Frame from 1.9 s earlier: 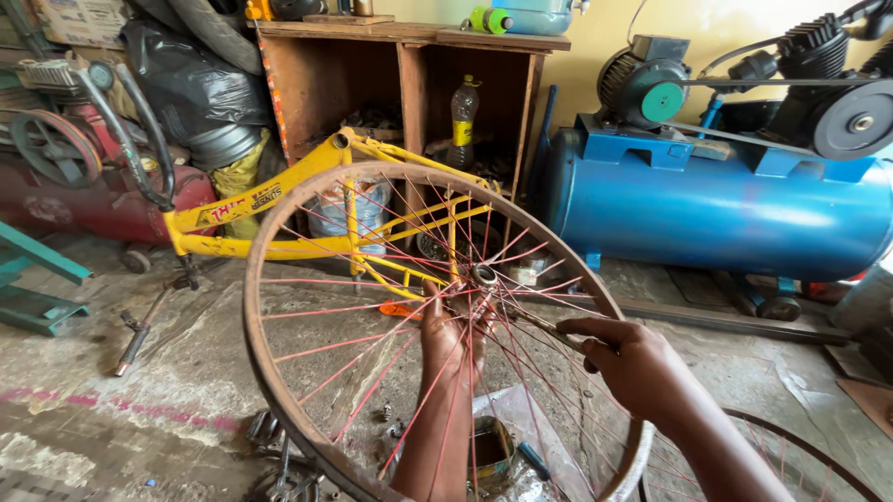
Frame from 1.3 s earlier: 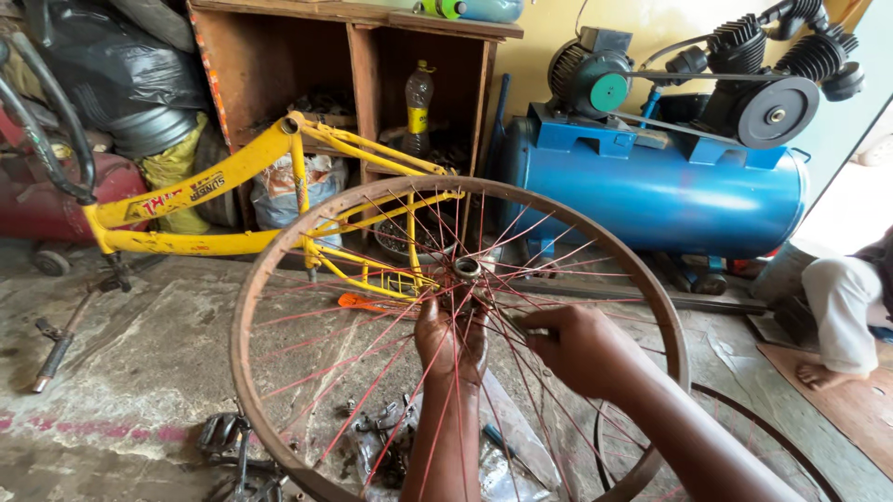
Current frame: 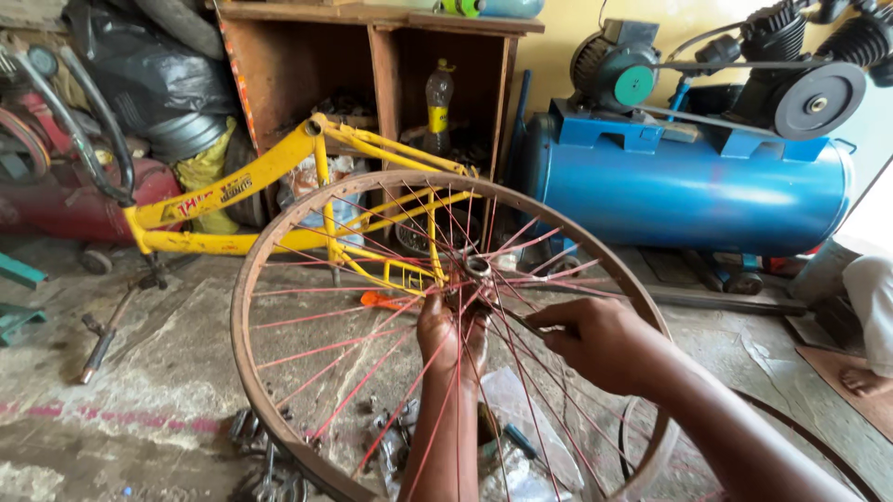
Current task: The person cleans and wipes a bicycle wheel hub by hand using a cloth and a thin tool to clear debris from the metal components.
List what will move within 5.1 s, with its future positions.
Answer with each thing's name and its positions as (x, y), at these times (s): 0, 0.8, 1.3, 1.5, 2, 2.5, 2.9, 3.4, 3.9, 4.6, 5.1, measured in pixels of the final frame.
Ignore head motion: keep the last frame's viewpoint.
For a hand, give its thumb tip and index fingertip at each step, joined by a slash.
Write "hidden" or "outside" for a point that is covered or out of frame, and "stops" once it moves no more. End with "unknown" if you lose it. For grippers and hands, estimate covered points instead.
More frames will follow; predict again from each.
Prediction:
rusty bicycle wheel with red spokes: (466, 307) (481, 305) (468, 302) (481, 309) (466, 308) (470, 309) (444, 296) (449, 299) (458, 301) (439, 299) (438, 304)
greasy toothbrush: (523, 322) (505, 317) (503, 319) (500, 315) (522, 324) (512, 316) (554, 301) (493, 306) (480, 312) (563, 307) (570, 280)
left hand: (430, 285)/(454, 269) (438, 282)/(474, 273) (427, 276)/(461, 268) (437, 280)/(474, 266) (423, 281)/(455, 271) (430, 287)/(455, 276) (423, 274)/(431, 260) (427, 288)/(437, 266) (417, 284)/(460, 264) (448, 286)/(420, 266) (382, 295)/(402, 279)
right hand: (548, 343)/(529, 325) (532, 342)/(518, 329) (534, 343)/(520, 331) (535, 337)/(522, 328) (556, 344)/(539, 332) (529, 331)/(518, 321) (587, 330)/(569, 306) (523, 328)/(496, 306) (509, 329)/(487, 319) (587, 320)/(597, 320) (600, 296)/(603, 293)

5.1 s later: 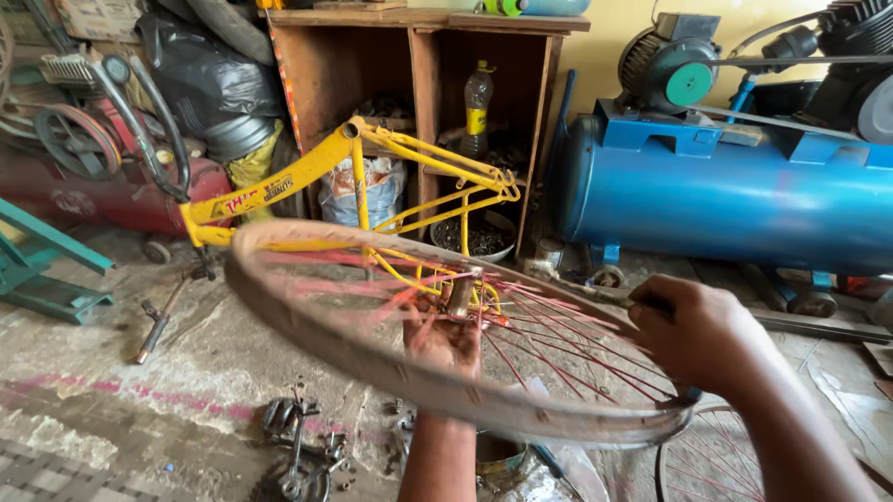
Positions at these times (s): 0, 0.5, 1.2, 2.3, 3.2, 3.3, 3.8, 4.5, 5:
rusty bicycle wheel with red spokes: (460, 314) (465, 332) (450, 329) (475, 328) (469, 330) (473, 328) (456, 325) (460, 326) (449, 325)
greasy toothbrush: (603, 296) (577, 321) (520, 346) (506, 345) (498, 338) (518, 351) (495, 341) (511, 341) (554, 351)
left hand: (404, 302)/(426, 285) (384, 312)/(412, 304) (382, 312)/(431, 290) (398, 304)/(448, 282) (401, 305)/(451, 281) (405, 306)/(450, 285) (389, 308)/(439, 280) (384, 317)/(434, 281) (381, 317)/(428, 268)
right hand: (635, 315)/(639, 311) (627, 340)/(624, 324) (549, 364)/(538, 340) (531, 364)/(525, 352) (538, 362)/(529, 347) (542, 367)/(530, 350) (535, 362)/(523, 345) (542, 361)/(529, 342) (593, 374)/(584, 352)

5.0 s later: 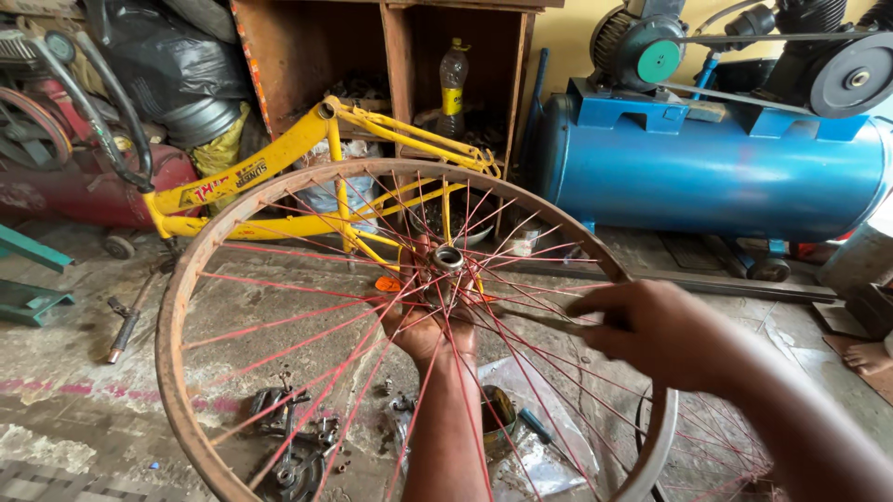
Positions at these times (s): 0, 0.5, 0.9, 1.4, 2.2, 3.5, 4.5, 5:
rusty bicycle wheel with red spokes: (435, 300) (464, 302) (469, 312) (476, 310) (464, 305) (408, 325) (423, 328) (440, 322)
greasy toothbrush: (541, 319) (568, 273) (565, 311) (515, 296) (521, 304) (498, 339) (554, 327) (495, 337)
left hand: (365, 296)/(411, 244) (385, 285)/(436, 249) (390, 281)/(429, 255) (404, 272)/(435, 249) (381, 281)/(414, 252) (357, 304)/(377, 262) (374, 296)/(402, 276) (390, 301)/(408, 267)
right hand: (581, 340)/(571, 319) (612, 302)/(623, 291) (625, 326)/(623, 308) (526, 317)/(520, 306) (539, 316)/(531, 309) (516, 353)/(510, 338) (578, 333)/(567, 314) (528, 342)/(513, 333)

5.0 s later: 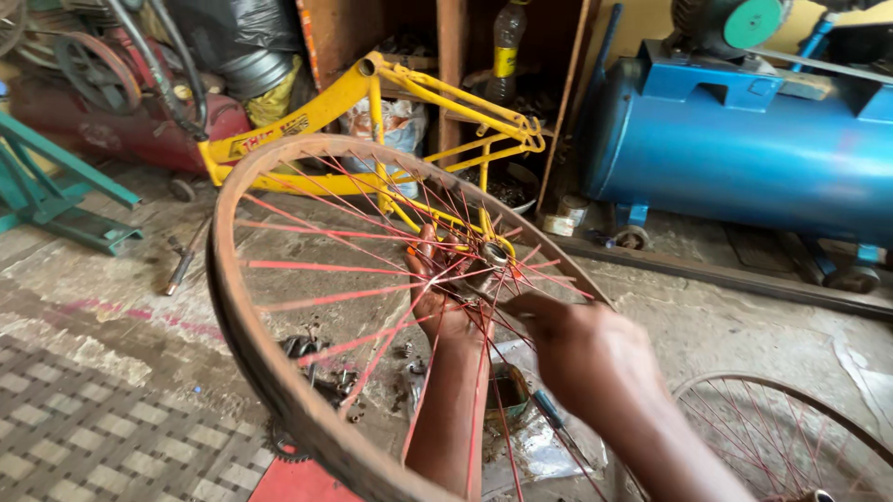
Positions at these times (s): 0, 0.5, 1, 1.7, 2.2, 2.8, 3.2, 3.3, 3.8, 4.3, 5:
rusty bicycle wheel with red spokes: (453, 286) (468, 283) (442, 290) (390, 284) (374, 296) (419, 291) (426, 297) (427, 296) (525, 256) (568, 234) (535, 244)
greasy toothbrush: (500, 307) (496, 309) (507, 316) (543, 386) (514, 388) (595, 236) (528, 249) (533, 243) (620, 188) (585, 182) (588, 195)
left hand: (404, 259)/(426, 226) (411, 252)/(425, 219) (400, 250)/(421, 236) (336, 262)/(363, 246) (341, 267)/(364, 252) (381, 248)/(400, 230) (397, 254)/(410, 236) (402, 255)/(409, 231) (221, 219)/(270, 217) (468, 244)/(498, 262) (465, 251)/(493, 237)
right hand: (533, 317)/(520, 306) (517, 327)/(507, 316) (553, 339)/(535, 314) (550, 394)/(550, 388) (522, 395)/(520, 394) (620, 275)/(611, 286) (540, 291)/(520, 293) (536, 283)/(516, 283) (607, 234)/(593, 239) (582, 235)/(574, 239) (581, 243)/(569, 243)

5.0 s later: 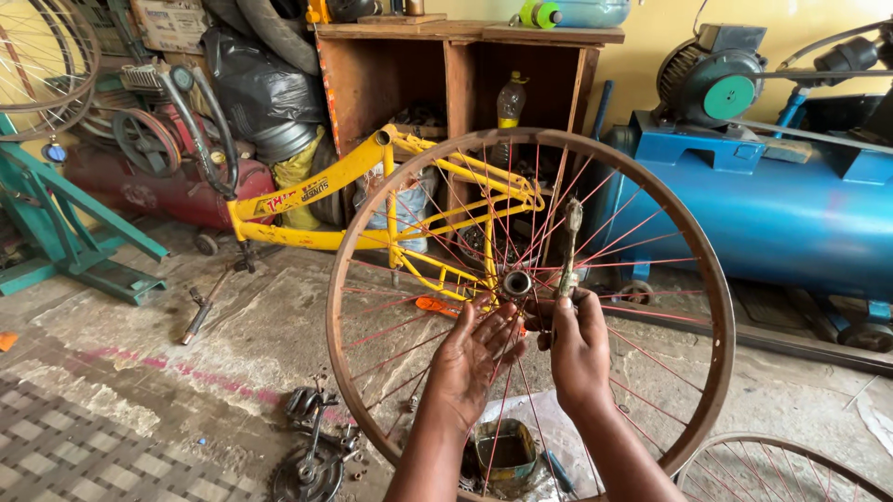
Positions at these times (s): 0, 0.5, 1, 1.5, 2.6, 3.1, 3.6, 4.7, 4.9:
rusty bicycle wheel with red spokes: (525, 300) (508, 285) (480, 282) (464, 290) (471, 288) (465, 290) (461, 289) (453, 286) (462, 286)
greasy toothbrush: (569, 258) (556, 265) (534, 311) (490, 306) (525, 299) (532, 303) (539, 297) (519, 323) (538, 302)
left hand: (463, 304)/(489, 294) (465, 278)/(522, 275) (482, 283)/(497, 258) (459, 284)/(481, 265) (476, 305)/(496, 290) (482, 307)/(495, 297) (489, 303)/(499, 291) (482, 297)/(494, 280) (486, 300)/(500, 285)
right hand: (564, 299)/(554, 299) (558, 309)/(543, 308) (553, 349)/(549, 306) (515, 348)/(498, 302) (551, 304)/(549, 309) (555, 310)/(554, 313) (555, 302)/(560, 295) (537, 332)/(537, 344) (551, 307)/(556, 309)

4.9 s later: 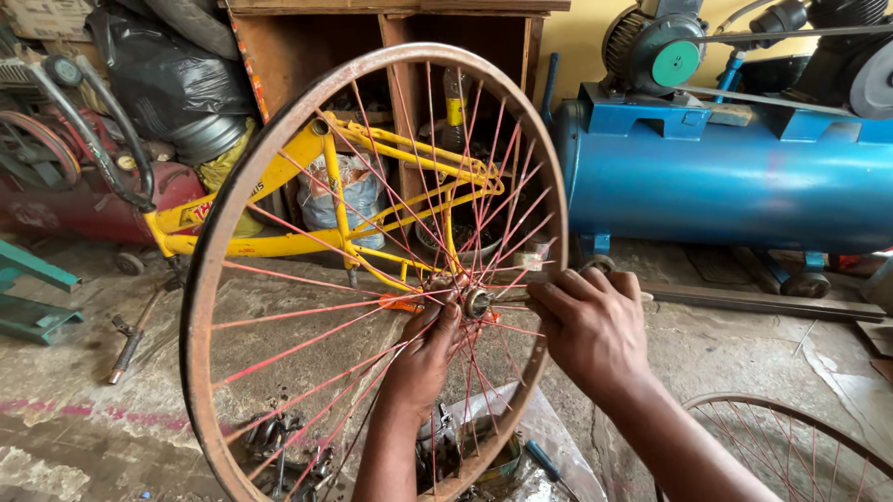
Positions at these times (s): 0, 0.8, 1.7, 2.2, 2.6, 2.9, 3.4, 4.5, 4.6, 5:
greasy toothbrush: (511, 300) (492, 323) (576, 266) (565, 244) (524, 252) (555, 289) (551, 287) (520, 296) (516, 295) (498, 295)
left hand: (451, 304)/(465, 283) (456, 305)/(466, 284) (454, 311)/(460, 285) (463, 315)/(472, 293) (463, 317)/(470, 287) (455, 323)/(459, 303) (452, 322)/(457, 292) (463, 311)/(463, 284) stops
right hand: (526, 305)/(531, 304) (506, 335)/(507, 340) (540, 266)/(528, 279) (532, 269)/(528, 277) (507, 276)/(511, 282) (532, 279)/(522, 294) (522, 285)/(527, 302) (541, 301)/(538, 294) (534, 303)/(531, 296) (520, 309)/(485, 295)

